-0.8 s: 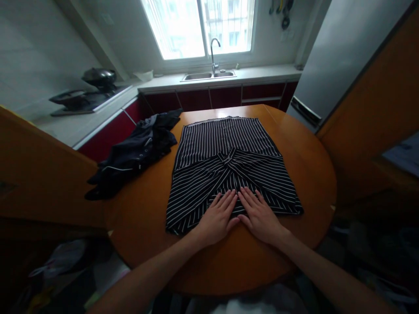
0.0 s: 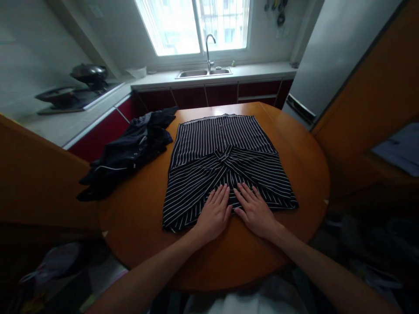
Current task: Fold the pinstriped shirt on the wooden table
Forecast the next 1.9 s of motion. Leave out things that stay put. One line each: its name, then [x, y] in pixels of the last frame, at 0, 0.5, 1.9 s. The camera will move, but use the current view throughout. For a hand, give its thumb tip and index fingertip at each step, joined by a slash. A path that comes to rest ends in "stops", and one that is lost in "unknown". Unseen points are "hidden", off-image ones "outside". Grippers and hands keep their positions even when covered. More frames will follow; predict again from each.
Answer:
left hand: [230, 206]/[231, 189] [229, 215]/[228, 193] [225, 219]/[232, 202]

